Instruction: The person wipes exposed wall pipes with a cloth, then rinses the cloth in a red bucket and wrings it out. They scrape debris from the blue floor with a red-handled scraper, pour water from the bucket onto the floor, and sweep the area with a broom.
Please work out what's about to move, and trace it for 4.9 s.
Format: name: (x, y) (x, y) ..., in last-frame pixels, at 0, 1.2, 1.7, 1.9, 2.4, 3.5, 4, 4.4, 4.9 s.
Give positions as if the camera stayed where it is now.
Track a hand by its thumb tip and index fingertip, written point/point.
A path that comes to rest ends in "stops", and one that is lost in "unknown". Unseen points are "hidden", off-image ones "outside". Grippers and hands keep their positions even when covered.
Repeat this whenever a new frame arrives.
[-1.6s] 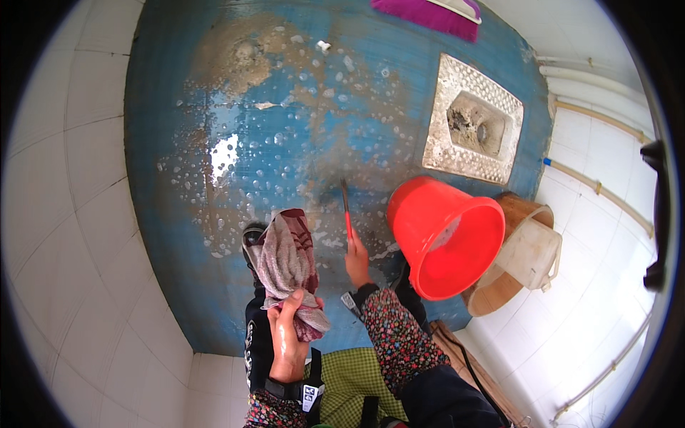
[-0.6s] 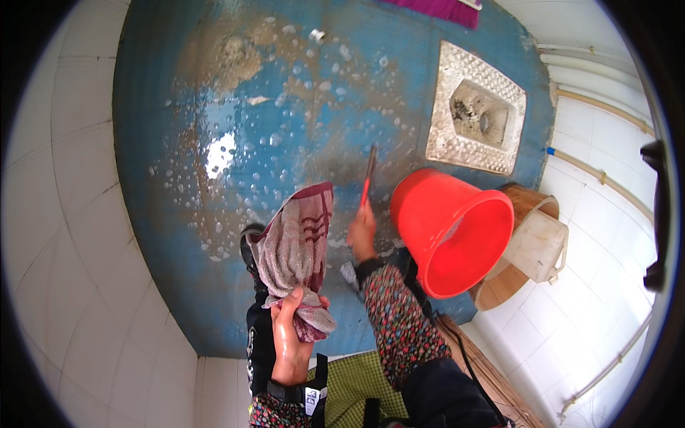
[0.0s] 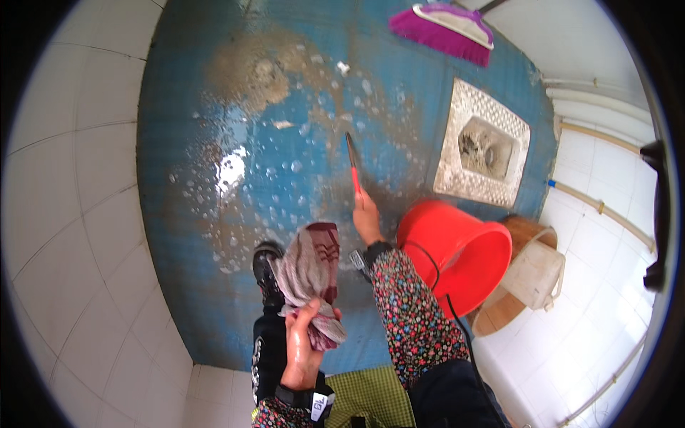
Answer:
gray and maroon cloth: (311, 278) (262, 268) (262, 267) (263, 268) (258, 264) (265, 261) (261, 263) stops
red-handled scraper: (354, 171) (279, 100) (289, 118) (295, 118) (298, 87) (262, 119) (278, 117) (280, 126) (288, 145)
left hand: (314, 303)/(314, 295) (276, 294)/(282, 286) (271, 293)/(278, 283) (277, 293)/(282, 283) (272, 290)/(281, 283) (279, 287)/(285, 278) (275, 287)/(283, 279) (280, 289)/(285, 279) (274, 290)/(281, 279)
right hand: (358, 196)/(359, 187) (300, 139)/(299, 125) (304, 145)/(303, 127) (309, 144)/(309, 131) (313, 124)/(312, 112) (284, 146)/(279, 131) (298, 149)/(297, 135) (294, 148)/(293, 134) (297, 154)/(294, 136)

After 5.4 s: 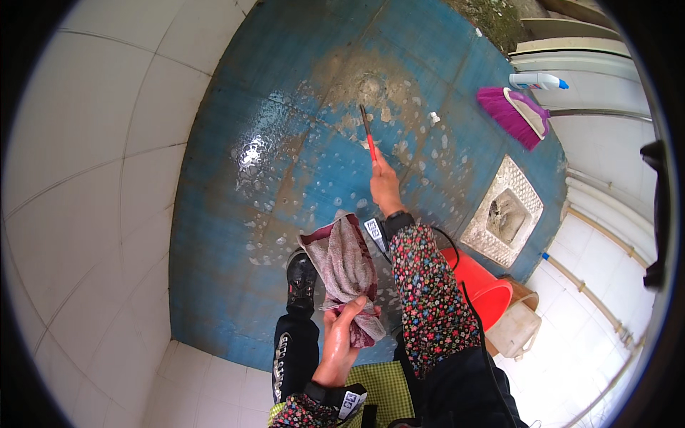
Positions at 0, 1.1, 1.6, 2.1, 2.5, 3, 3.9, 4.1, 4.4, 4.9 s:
gray and maroon cloth: (344, 273) (347, 270) (356, 277) (359, 277) (364, 276) (359, 275) (294, 251) (304, 207) (312, 203) (293, 164)
red-handled scraper: (369, 139) (358, 136) (366, 167) (380, 200) (384, 199) (395, 205) (376, 252) (377, 204) (351, 156) (359, 147)
left hand: (358, 296)/(360, 291) (363, 298)/(361, 288) (369, 299)/(366, 289) (368, 298)/(366, 288) (374, 299)/(372, 288) (371, 292)/(369, 279) (309, 263)/(301, 248) (319, 238)/(314, 229) (320, 213)/(320, 203) (300, 185)/(298, 173)
right hand: (375, 179)/(376, 166) (372, 176)/(372, 158) (373, 185)/(373, 167) (384, 211)/(383, 194) (389, 216)/(391, 201) (404, 226)/(401, 214) (383, 278)/(382, 261) (384, 231)/(386, 215) (352, 181)/(356, 167) (362, 160)/(367, 149)

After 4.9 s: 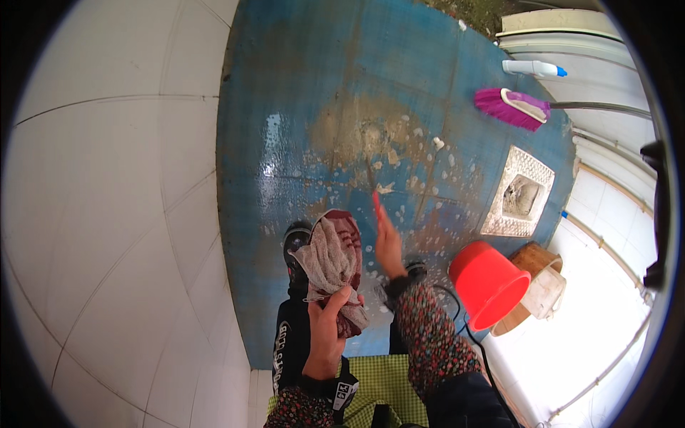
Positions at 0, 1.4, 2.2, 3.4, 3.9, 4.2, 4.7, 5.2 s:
gray and maroon cloth: (333, 267) (339, 263) (336, 257) (348, 257) (346, 253) (348, 258) (351, 254) (359, 256)
red-handled scraper: (375, 196) (352, 140) (347, 160) (387, 174) (389, 159) (391, 178) (418, 155) (417, 164)
left hand: (346, 289)/(339, 270) (353, 290)/(348, 277) (350, 288)/(347, 278) (359, 283)/(351, 269) (358, 286)/(352, 271) (357, 284)/(349, 270) (360, 285)/(353, 273) (365, 285)/(359, 273)
right hand: (381, 209)/(382, 194) (366, 183)/(364, 166) (360, 193)/(359, 177) (390, 187)/(390, 173) (392, 199)/(389, 189) (392, 192)/(395, 177) (415, 191)/(413, 180) (415, 201)/(412, 193)

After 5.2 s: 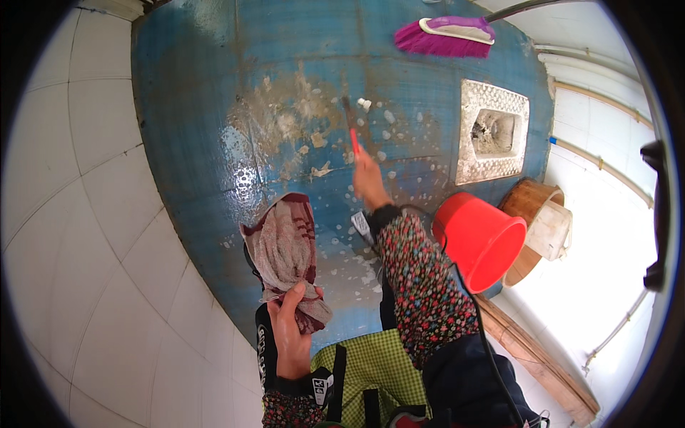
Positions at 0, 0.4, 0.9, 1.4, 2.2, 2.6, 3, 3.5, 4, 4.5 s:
gray and maroon cloth: (286, 257) (286, 256) (289, 257) (289, 256) (292, 257) (297, 257) (304, 256) (300, 253) (303, 251) (316, 255)
red-handled scraper: (353, 133) (344, 136) (348, 174) (356, 166) (348, 162) (351, 157) (357, 175) (367, 182) (369, 190) (368, 157)
left hand: (297, 287)/(293, 273) (298, 286)/(292, 271) (301, 284)/(297, 272) (302, 283)/(296, 269) (305, 284)/(298, 267) (308, 283)/(301, 267) (314, 282)/(306, 266) (314, 282)/(305, 265) (318, 285)/(309, 266) (328, 284)/(317, 266)
right hand: (362, 173)/(359, 165) (356, 172)/(353, 163) (355, 183)/(351, 174) (359, 176)/(357, 166) (354, 172)/(352, 165) (357, 169)/(356, 159) (363, 188)/(362, 179) (373, 189)/(369, 182) (378, 220)/(376, 211) (374, 183)/(371, 175)

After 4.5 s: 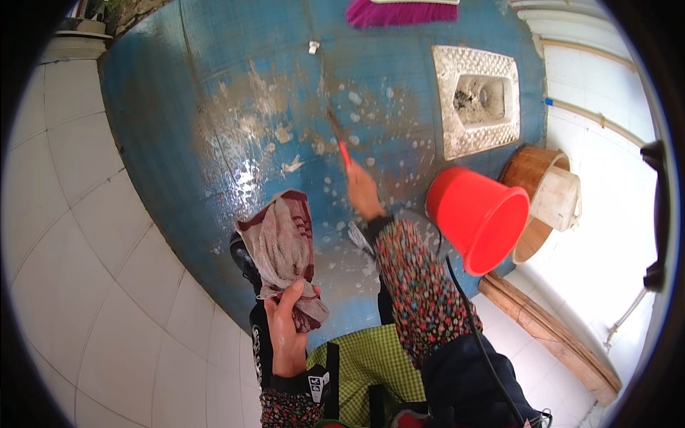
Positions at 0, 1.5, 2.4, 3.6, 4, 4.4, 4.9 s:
gray and maroon cloth: (283, 255) (279, 252) (280, 252) (288, 251) (287, 251) (285, 251) (268, 258)
red-handled scraper: (341, 144) (327, 133) (334, 139) (346, 117) (396, 134) (399, 128) (273, 132)
right hand: (351, 170)/(348, 162) (341, 170)/(339, 165) (342, 179)/(339, 174) (355, 143)/(351, 145) (393, 161)/(387, 160) (390, 153)/(380, 157) (291, 160)/(292, 162)

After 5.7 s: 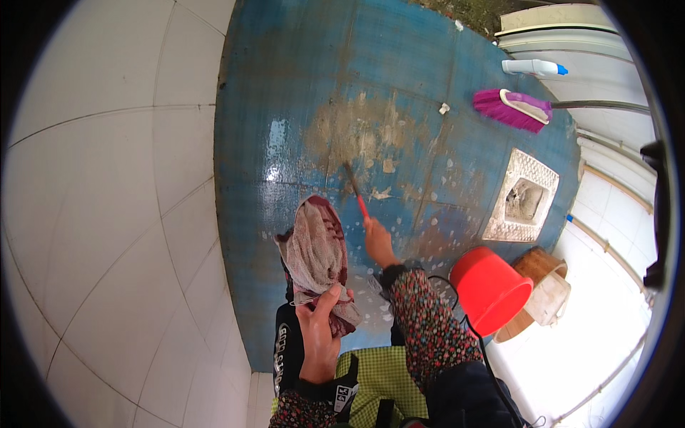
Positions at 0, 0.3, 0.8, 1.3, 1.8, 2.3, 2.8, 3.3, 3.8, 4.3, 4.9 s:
gray and maroon cloth: (317, 261) (308, 264) (306, 264) (305, 263) (324, 265) (373, 320) (486, 360) (482, 322) (462, 291) (527, 291) (599, 267)
red-handled scraper: (360, 199) (355, 179) (337, 205) (336, 197) (367, 255) (420, 331) (475, 346) (469, 332) (475, 324) (489, 306) hidden
red plastic bucket: (490, 289) (490, 289) (490, 289) (490, 289) (490, 289) (490, 289) (490, 289) (490, 289) (486, 296) (498, 276) (529, 251)
left hand: (331, 287)/(329, 276) (321, 289)/(317, 276) (316, 288)/(312, 273) (318, 287)/(312, 273) (337, 289)/(327, 274) (371, 335)/(366, 318) (484, 369)/(474, 372) (478, 339)/(476, 321) (464, 295)/(458, 290) (530, 294)/(523, 291) (611, 269)/(601, 268)
right hand: (365, 217)/(366, 223) (357, 203)/(359, 206) (342, 218)/(343, 219) (340, 210)/(343, 215) (372, 272)/(370, 285) (414, 348)/(404, 362) (463, 363)/(454, 372) (461, 343)/(455, 345) (471, 324)/(473, 320) (485, 309)/(491, 302) (504, 276)/(505, 260)

